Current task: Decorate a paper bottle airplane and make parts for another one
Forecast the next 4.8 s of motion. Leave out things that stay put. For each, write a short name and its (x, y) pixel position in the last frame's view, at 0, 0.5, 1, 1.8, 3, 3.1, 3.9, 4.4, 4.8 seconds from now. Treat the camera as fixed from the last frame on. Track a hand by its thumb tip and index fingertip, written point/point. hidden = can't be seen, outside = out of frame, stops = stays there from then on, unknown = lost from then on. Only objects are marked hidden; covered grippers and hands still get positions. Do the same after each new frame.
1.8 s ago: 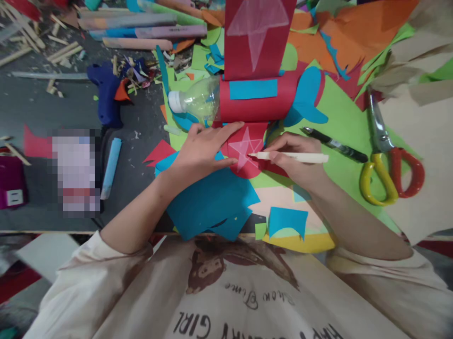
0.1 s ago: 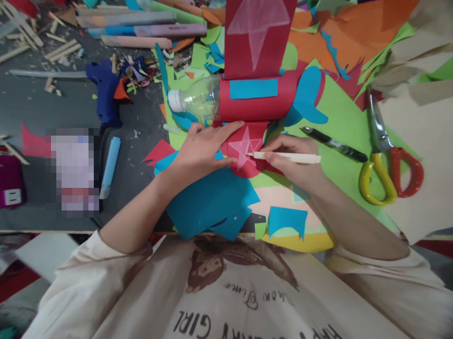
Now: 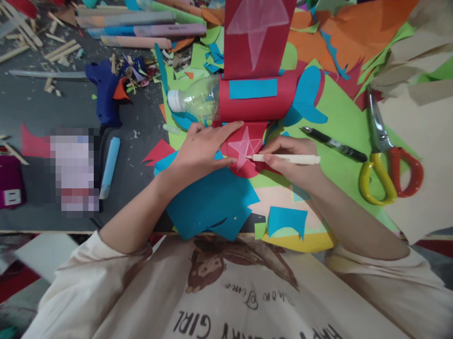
white marker pen: (284, 158) (284, 158) (287, 150) (297, 149) (287, 156) (287, 157) (292, 150) (289, 155) (293, 152)
right hand: (255, 156)/(262, 162) (258, 155)/(263, 162) (262, 146)/(264, 151) (270, 145)/(270, 149) (257, 157)/(261, 164) (257, 157)/(261, 165) (264, 148)/(264, 155) (259, 155)/(262, 162) (263, 150)/(265, 158)

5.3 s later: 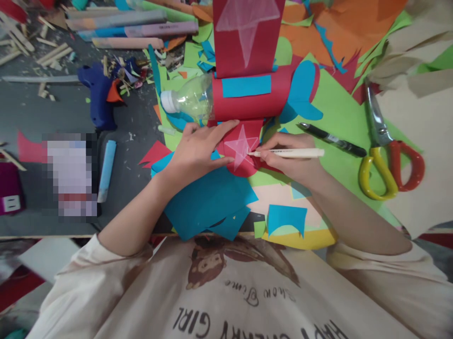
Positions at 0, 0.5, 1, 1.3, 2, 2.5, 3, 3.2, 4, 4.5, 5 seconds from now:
white marker pen: (287, 153) (288, 152) (289, 150) (295, 148) (285, 154) (286, 154) (288, 153) (287, 153) (290, 153) (293, 149) (290, 153)
right hand: (255, 154)/(260, 162) (257, 151)/(262, 160) (260, 149)/(263, 159) (263, 144)/(265, 153) (257, 156)/(262, 164) (258, 156)/(263, 163) (258, 153)/(266, 161) (259, 154)/(266, 162) (259, 154)/(266, 163) (253, 148)/(266, 157) (255, 153)/(269, 162)

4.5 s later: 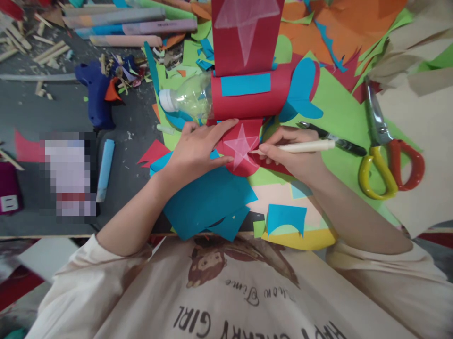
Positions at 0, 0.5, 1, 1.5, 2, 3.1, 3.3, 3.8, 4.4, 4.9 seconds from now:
right hand: (252, 148)/(266, 157) (255, 152)/(268, 161) (253, 146)/(267, 157) (255, 153)/(272, 162) (254, 145)/(265, 157) (255, 155)/(272, 164) (257, 143)/(269, 158) (252, 151)/(273, 162) (258, 145)/(271, 159) (257, 151)/(275, 163)

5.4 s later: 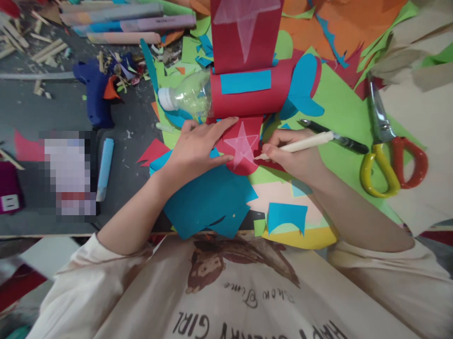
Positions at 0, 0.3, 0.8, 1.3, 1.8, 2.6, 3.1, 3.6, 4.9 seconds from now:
white marker pen: (294, 147) (296, 146) (293, 147) (293, 148) (295, 138) (289, 141) (293, 142) (294, 141) (300, 139)
right hand: (260, 148)/(278, 159) (263, 152)/(279, 161) (253, 147)/(270, 158) (258, 152)/(276, 161) (260, 138)/(264, 139) (258, 141)/(258, 146) (260, 142)/(266, 149) (259, 137)/(263, 143) (268, 132)/(268, 140)

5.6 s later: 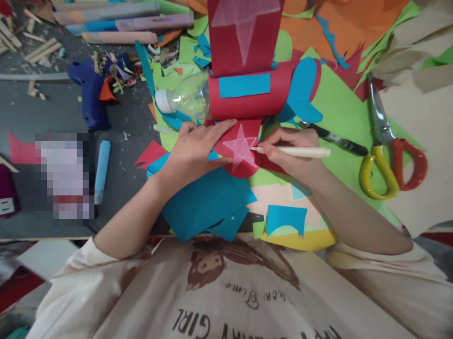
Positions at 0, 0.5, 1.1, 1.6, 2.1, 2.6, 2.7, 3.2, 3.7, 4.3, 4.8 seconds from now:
right hand: (260, 147)/(263, 157) (256, 143)/(255, 147) (259, 143)/(261, 149) (265, 140)/(264, 147) (265, 142)/(265, 151) (262, 142)/(261, 151) (259, 142)/(258, 148) (262, 142)/(261, 151) (267, 139)/(266, 147) (262, 142)/(262, 150) (260, 144)/(261, 151)

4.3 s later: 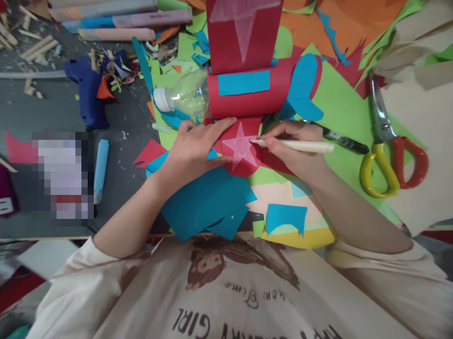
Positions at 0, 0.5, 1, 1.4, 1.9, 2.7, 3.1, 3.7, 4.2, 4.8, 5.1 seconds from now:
white marker pen: (293, 144) (291, 145) (291, 144) (290, 144) (287, 145) (286, 147) (294, 143) (282, 145) (281, 145) (278, 148) (276, 148)
right hand: (261, 141)/(262, 148) (260, 143)/(261, 150) (264, 139)/(264, 148) (259, 141)/(262, 149) (258, 142)/(256, 147) (257, 145)/(256, 150) (264, 138)/(264, 146) (253, 147)/(256, 143) (253, 146)/(252, 148) (248, 152)/(250, 150) (248, 152)/(249, 149)

